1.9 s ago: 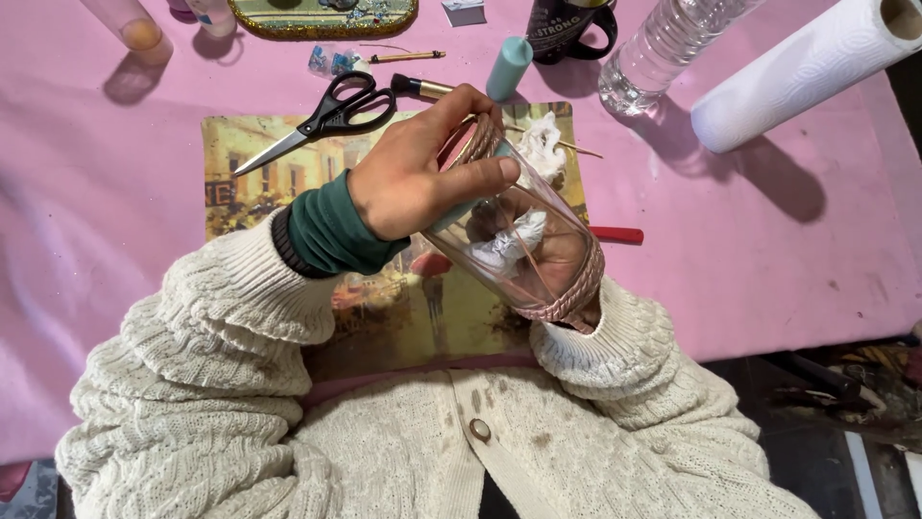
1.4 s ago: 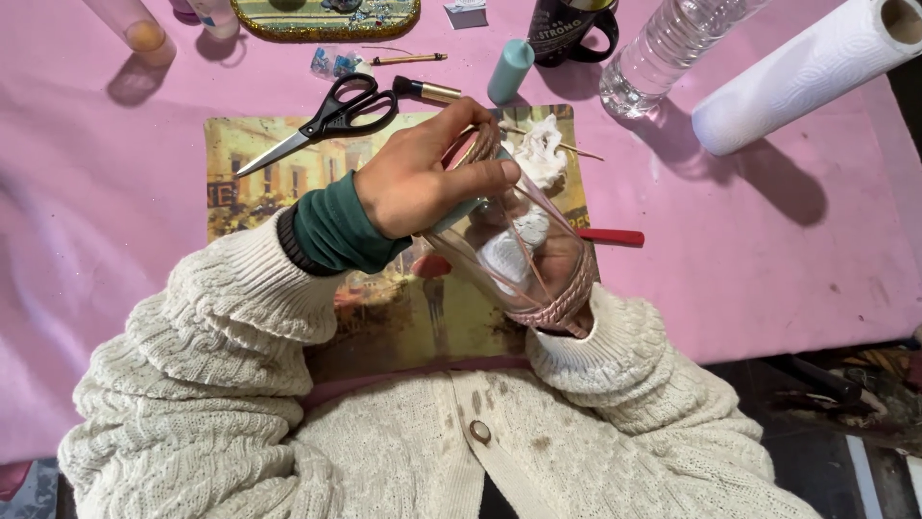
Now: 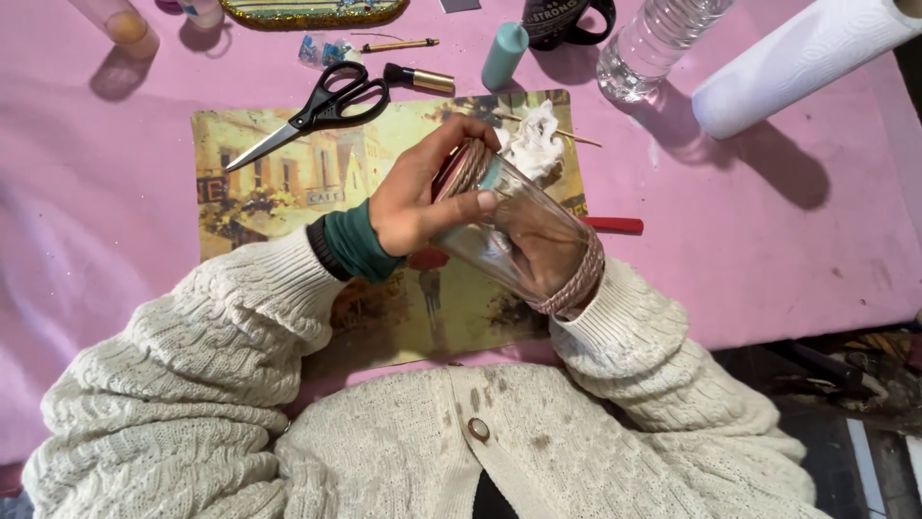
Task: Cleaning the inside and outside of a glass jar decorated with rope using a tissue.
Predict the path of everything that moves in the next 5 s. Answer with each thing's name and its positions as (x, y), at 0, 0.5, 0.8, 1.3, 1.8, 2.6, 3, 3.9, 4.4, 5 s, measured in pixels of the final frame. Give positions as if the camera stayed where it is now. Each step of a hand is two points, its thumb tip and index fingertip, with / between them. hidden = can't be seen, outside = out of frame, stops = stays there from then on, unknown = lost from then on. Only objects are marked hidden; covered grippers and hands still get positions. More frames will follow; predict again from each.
glass jar decorated with rope: (513, 228) (501, 217) (506, 220) (515, 218) (515, 222) (514, 227) (509, 235) (511, 220) (509, 208) (506, 227)
smooth wadded white tissue: hidden (488, 236) (487, 231) (478, 221) (483, 242) (470, 236) (472, 248) (476, 243) stops
left hand: (496, 199)/(496, 142) (491, 153)/(478, 157) (504, 157)/(493, 145) (503, 171)/(496, 134) (518, 184)/(506, 136) (516, 192)/(511, 138) (512, 196)/(506, 145) (489, 194)/(494, 132) (484, 182)/(489, 125) (493, 183)/(487, 140)
right hand: (485, 250)/(482, 218) (519, 212)/(488, 186) (486, 222)/(477, 187) (509, 215)/(463, 210) (506, 237)/(488, 210) (511, 222)/(478, 172) (481, 232)/(457, 196) (467, 241)/(484, 243) (474, 240)/(466, 230) (493, 232)/(454, 209)

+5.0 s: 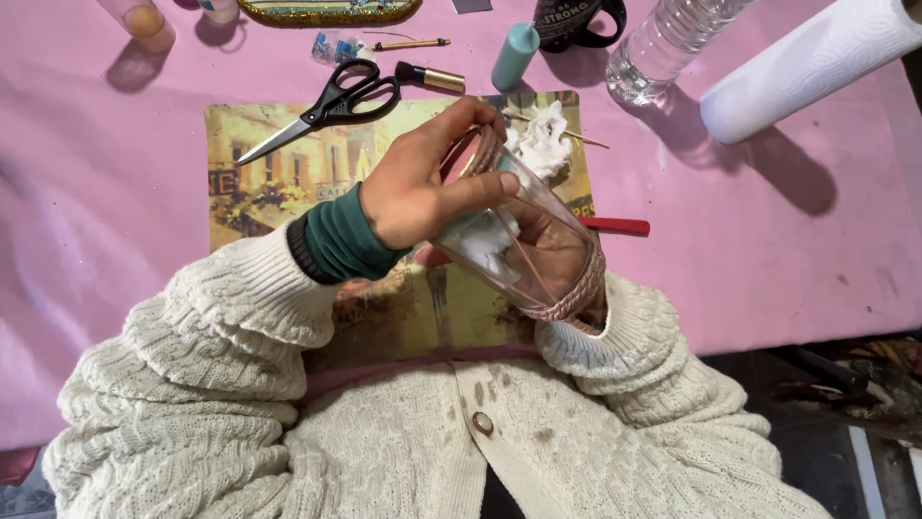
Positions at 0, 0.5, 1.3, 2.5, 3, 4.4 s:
glass jar decorated with rope: (517, 228) (516, 230) (508, 221) (545, 285) (563, 337) (464, 154)
smooth wadded white tissue: (487, 242) (492, 246) (503, 237) (545, 319) (569, 373) (600, 196)
left hand: (506, 184)/(500, 140) (506, 191)/(503, 140) (499, 170)/(495, 133) (489, 312)/(501, 225) (496, 410)/(497, 326) (368, 136)/(388, 108)
right hand: (502, 233)/(463, 208) (506, 200)/(520, 174) (511, 221)/(492, 190) (509, 342)/(511, 322) (545, 375)/(520, 361) (585, 147)/(587, 153)

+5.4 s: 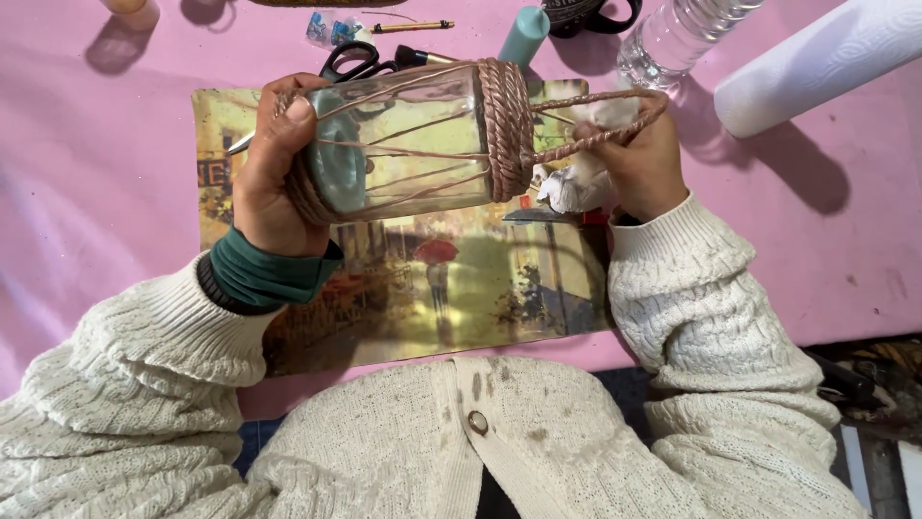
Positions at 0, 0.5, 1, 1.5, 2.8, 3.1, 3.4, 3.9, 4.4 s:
glass jar decorated with rope: (411, 141) (419, 153) (400, 134) (430, 146) (507, 181) (517, 203) (513, 201) (520, 206) (498, 210)
ragged crumpled white tissue: (611, 118) (653, 143) (606, 163) (592, 200) (584, 236) (595, 279) (579, 261) (515, 235) (489, 229)
left hand: (299, 115)/(316, 82) (316, 126)/(336, 96) (306, 106)/(331, 111) (330, 106)/(353, 137) (429, 131)/(439, 68) (424, 168)/(449, 81) (419, 159)/(445, 84) (464, 185)/(460, 101) (453, 146)/(460, 109)
right hand: (581, 128)/(607, 108) (649, 157)/(654, 120) (583, 183)/(591, 153) (570, 165)/(586, 170) (531, 245)/(524, 208) (514, 285)/(491, 254) (523, 266)/(497, 241) (491, 169)/(488, 135) (515, 203)/(457, 143)

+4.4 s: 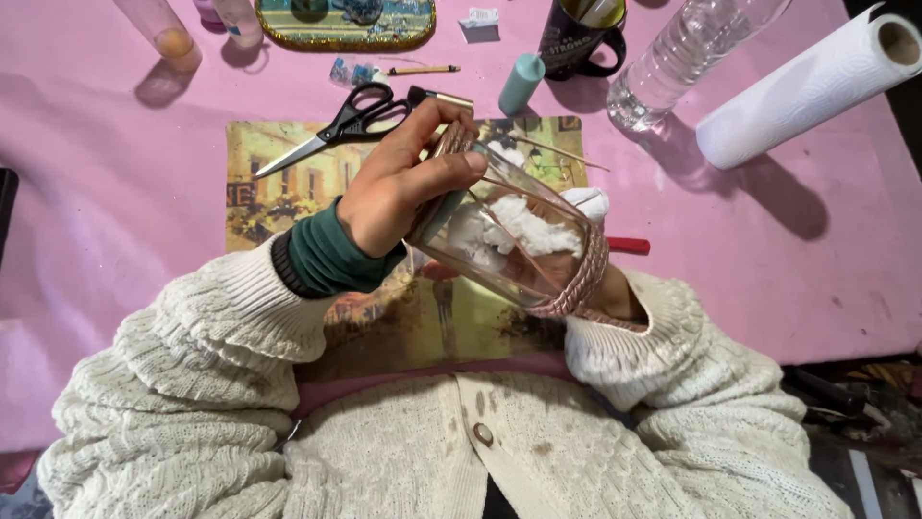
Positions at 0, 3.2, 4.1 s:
ragged crumpled white tissue: (516, 231) (517, 234) (495, 272)
left hand: (470, 169)/(475, 138) (482, 175)/(485, 140) (473, 188)/(477, 137)
right hand: (523, 219)/(470, 167) (539, 196)/(450, 172) (440, 266)/(431, 235)

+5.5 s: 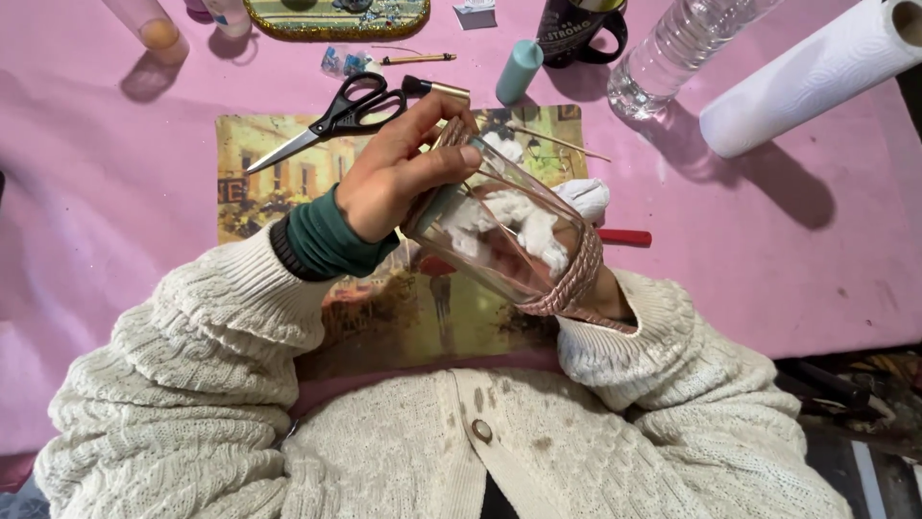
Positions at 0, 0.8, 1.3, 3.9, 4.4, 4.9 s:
ragged crumpled white tissue: (511, 226) (526, 233) (517, 232) (515, 208) (479, 262) (500, 211)
left hand: (465, 162)/(473, 138) (467, 175)/(475, 123) (465, 181)/(471, 126) (497, 175)/(508, 116) (477, 161)/(477, 116) (485, 155)/(483, 105)
right hand: (541, 212)/(466, 168) (518, 223)/(474, 183) (484, 257)/(478, 229) (461, 227)/(453, 159) (436, 226)/(418, 189) (519, 204)/(479, 160)

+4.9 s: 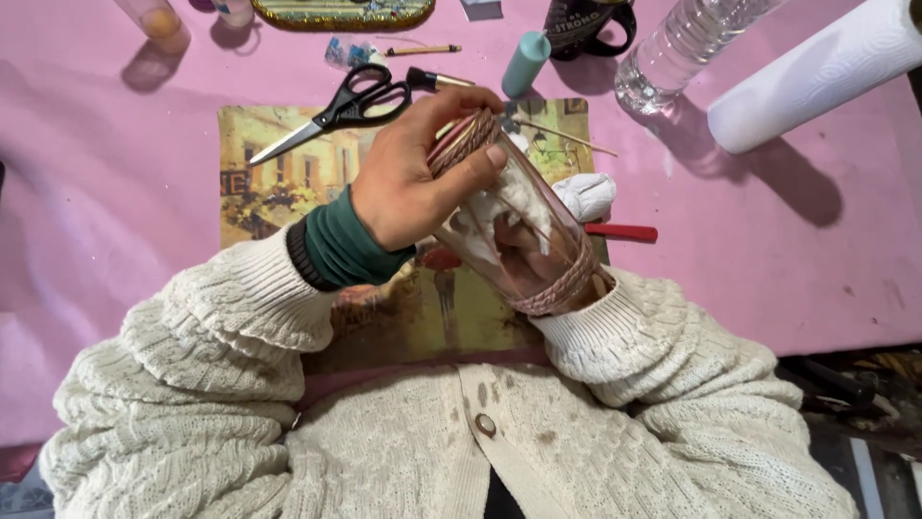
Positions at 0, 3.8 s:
right hand: (527, 201)/(487, 157) (498, 184)/(485, 175)

